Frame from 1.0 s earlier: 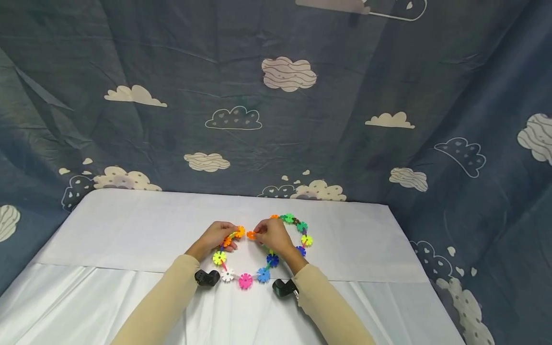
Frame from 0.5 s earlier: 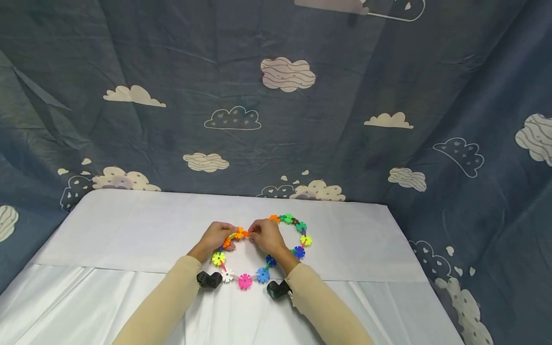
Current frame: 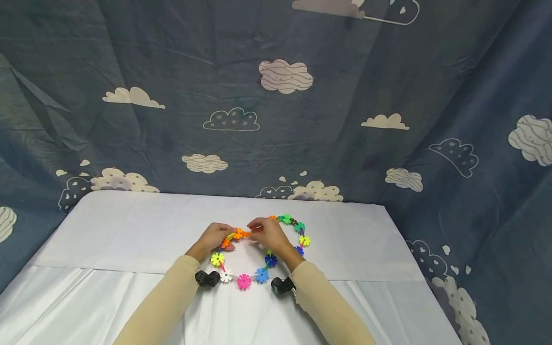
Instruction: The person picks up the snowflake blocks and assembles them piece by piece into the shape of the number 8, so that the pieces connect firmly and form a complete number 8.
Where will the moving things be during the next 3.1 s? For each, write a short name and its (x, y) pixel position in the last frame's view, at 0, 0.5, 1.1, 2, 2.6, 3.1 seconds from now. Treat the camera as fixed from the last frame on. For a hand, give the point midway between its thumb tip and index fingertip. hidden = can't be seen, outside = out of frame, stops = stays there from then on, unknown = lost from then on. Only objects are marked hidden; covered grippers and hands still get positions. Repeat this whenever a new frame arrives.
multicolored chain of snowflake blocks: (263, 251) (263, 250) (257, 242) (251, 234) stops
right hand: (257, 230) (274, 243) (266, 235) (260, 229) stops

